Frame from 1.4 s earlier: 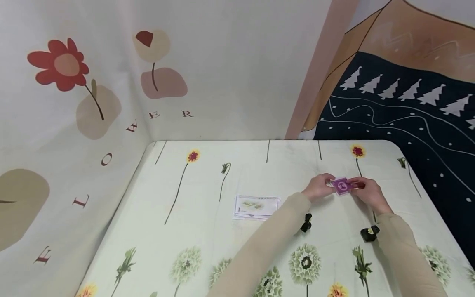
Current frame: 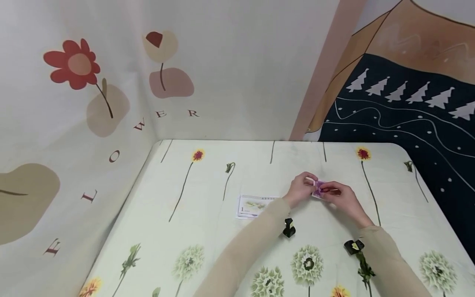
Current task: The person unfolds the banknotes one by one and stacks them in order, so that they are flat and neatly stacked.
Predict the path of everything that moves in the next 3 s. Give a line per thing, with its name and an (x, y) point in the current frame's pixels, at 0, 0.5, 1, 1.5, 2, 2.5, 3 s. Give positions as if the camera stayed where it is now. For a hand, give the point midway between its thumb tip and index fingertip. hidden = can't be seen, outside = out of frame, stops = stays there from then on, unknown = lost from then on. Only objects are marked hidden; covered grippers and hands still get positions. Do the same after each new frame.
purple banknote: (319, 189) (316, 186) (311, 184) (305, 187) (296, 186) (287, 188) (276, 194)
left hand: (311, 185) (308, 182) (310, 183) (292, 179) (275, 178) (265, 183) (254, 189)
right hand: (316, 190) (312, 188) (310, 185) (311, 185) (308, 187) (298, 187) (288, 191)

